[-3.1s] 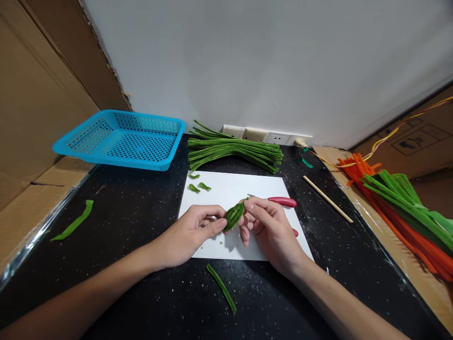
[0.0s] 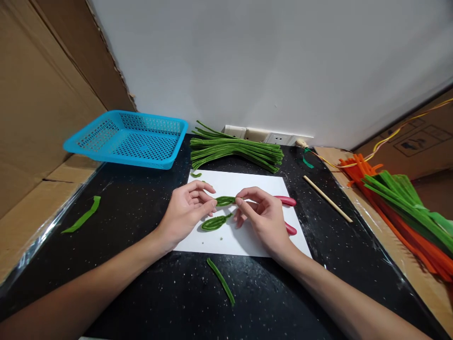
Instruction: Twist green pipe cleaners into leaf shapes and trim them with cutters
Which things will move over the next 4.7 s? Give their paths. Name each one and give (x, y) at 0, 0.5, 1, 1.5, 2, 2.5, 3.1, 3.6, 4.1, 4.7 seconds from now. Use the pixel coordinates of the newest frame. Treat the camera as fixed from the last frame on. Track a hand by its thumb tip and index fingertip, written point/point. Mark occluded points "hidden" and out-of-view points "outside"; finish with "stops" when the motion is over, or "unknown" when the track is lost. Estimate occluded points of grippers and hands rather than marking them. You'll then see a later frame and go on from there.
narrow green pipe cleaner leaf: (225, 200) (225, 200) (224, 204) (224, 203) (224, 204) (221, 206) (222, 207) (220, 208) (223, 208) (226, 207)
left hand: (222, 203)/(214, 193) (220, 197)/(216, 193) (220, 199)/(222, 200) (218, 196)/(222, 201) (217, 200)/(220, 192) (207, 199)/(212, 200) (214, 209)/(213, 211) (213, 203)/(211, 213) (217, 207)/(217, 211) (224, 207)/(225, 209)
right hand: (233, 198)/(236, 200) (236, 198)/(238, 201) (234, 200)/(236, 202) (238, 198)/(238, 200) (236, 198)/(238, 200) (236, 200)/(236, 195) (238, 205)/(232, 205) (240, 207)/(225, 202) (231, 209)/(227, 211) (228, 207)/(226, 210)

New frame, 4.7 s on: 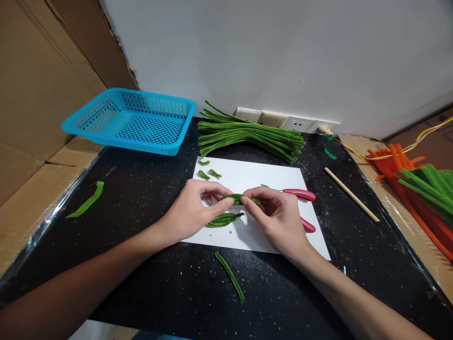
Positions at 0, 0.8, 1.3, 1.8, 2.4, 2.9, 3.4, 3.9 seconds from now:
long green pipe cleaner: hidden hidden hidden hidden hidden hidden (245, 154) (231, 154)
left hand: (235, 199)/(236, 201) (237, 203)/(239, 204) (236, 202)/(234, 211) (234, 193)/(230, 198) (222, 197)/(230, 199) (211, 185)/(218, 188) (191, 149)/(201, 154) (207, 157)/(200, 179)
right hand: (240, 199)/(237, 202) (236, 199)/(237, 201) (238, 200)/(237, 205) (239, 199)/(239, 203) (272, 158)/(265, 155) (275, 135)/(271, 138) (286, 153)/(287, 161) (285, 178)/(285, 183)

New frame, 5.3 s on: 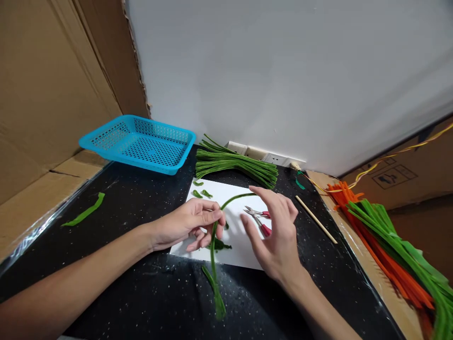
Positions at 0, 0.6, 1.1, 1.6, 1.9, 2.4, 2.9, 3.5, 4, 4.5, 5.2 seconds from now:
long green pipe cleaner: (215, 227) (211, 224) (187, 221) (188, 235) (214, 233) (216, 254) (202, 259) (226, 232) (221, 240) (222, 216) (229, 211)
left hand: (227, 213)/(222, 226) (221, 198)/(210, 233) (207, 182)/(197, 212) (198, 175)/(192, 199) (196, 181)/(201, 191) (216, 194)/(212, 210) (229, 208)/(225, 227) (234, 221)/(223, 241) (234, 226)/(224, 245) (226, 207)/(222, 217) (225, 210)/(224, 226)
right hand: (246, 215)/(249, 192) (232, 226)/(234, 200) (235, 247)/(231, 235) (196, 313)/(183, 289) (268, 220)/(237, 240) (259, 210)/(247, 222) (230, 223)/(230, 234) (225, 233)/(234, 228) (228, 229)/(231, 231) (244, 213)/(245, 215) (253, 206)/(252, 206)

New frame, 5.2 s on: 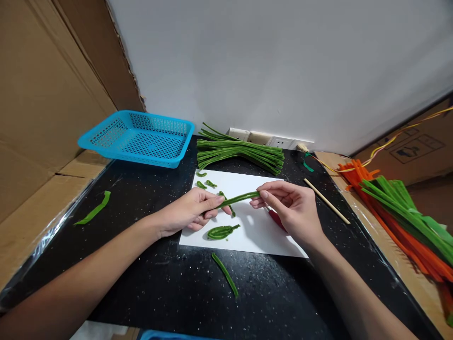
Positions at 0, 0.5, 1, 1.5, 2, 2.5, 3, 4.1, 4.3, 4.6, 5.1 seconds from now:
long green pipe cleaner: (234, 199) (229, 182) (221, 191) (223, 190) (223, 190) (226, 188) (234, 189) (242, 191) (237, 190) (232, 197) (247, 201)
left hand: (230, 198)/(231, 215) (215, 178)/(216, 174) (231, 202)/(232, 184) (220, 181)/(218, 186) (213, 177)/(210, 180) (210, 175)/(206, 181) (215, 182)/(207, 188) (237, 186)/(225, 201) (233, 190)/(226, 199) (230, 202)/(233, 196) (227, 209)/(236, 200)
right hand: (258, 192)/(258, 192) (257, 190)/(256, 188) (244, 200)/(242, 200) (245, 198)/(243, 199) (247, 198)/(245, 199) (254, 194)/(251, 191) (263, 194)/(255, 190) (274, 195)/(267, 192) (272, 195)/(268, 192) (267, 201)/(259, 198) (262, 203)/(258, 194)

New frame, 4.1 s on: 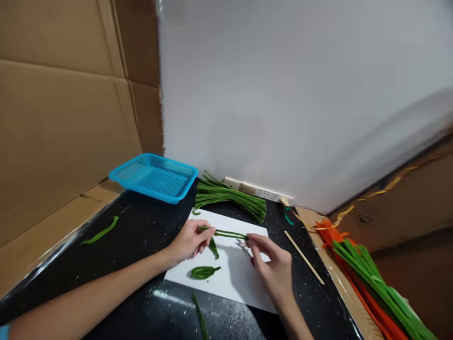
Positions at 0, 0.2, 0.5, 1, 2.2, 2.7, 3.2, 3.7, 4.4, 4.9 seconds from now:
long green pipe cleaner: (225, 233) (221, 232) (217, 238) (227, 243) (221, 238) (223, 242) (220, 248) (221, 246) (221, 243) (215, 245)
left hand: (220, 229)/(210, 240) (217, 231)/(212, 239) (214, 242)/(217, 237) (211, 247)/(218, 241) (211, 227)/(205, 233) (218, 241)/(213, 242) (217, 239)/(212, 239) (215, 236)/(212, 238) (216, 238)/(213, 239) (214, 232)/(216, 234)
right hand: (249, 241)/(245, 238) (248, 241)/(246, 238) (244, 246)/(238, 242) (238, 247)/(236, 239) (240, 246)/(242, 262) (223, 254)/(222, 243) (223, 255)/(231, 262) (229, 252)/(230, 260) (232, 250)/(229, 252) (231, 260)/(216, 256)

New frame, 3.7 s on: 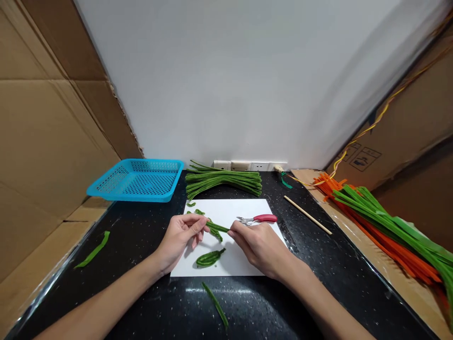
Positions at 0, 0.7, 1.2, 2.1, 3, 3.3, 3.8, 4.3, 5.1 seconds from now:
long green pipe cleaner: (220, 228) (218, 225) (212, 228) (214, 236) (214, 242) (214, 246) (211, 241) (212, 243) (214, 230)
left hand: (210, 219)/(210, 223) (210, 221)/(210, 224) (207, 216)/(212, 218) (209, 220)/(208, 225) (216, 227)/(214, 231) (216, 230)/(217, 233) (212, 224)/(215, 224) (214, 227)/(216, 227) (221, 240)/(223, 246)
right hand: (230, 232)/(234, 239) (232, 229)/(230, 232) (232, 238)/(214, 239) (226, 240)/(211, 238) (218, 253)/(206, 252) (214, 254)/(204, 249) (211, 254)/(203, 250) (214, 250)/(204, 246) (208, 239)/(216, 250)

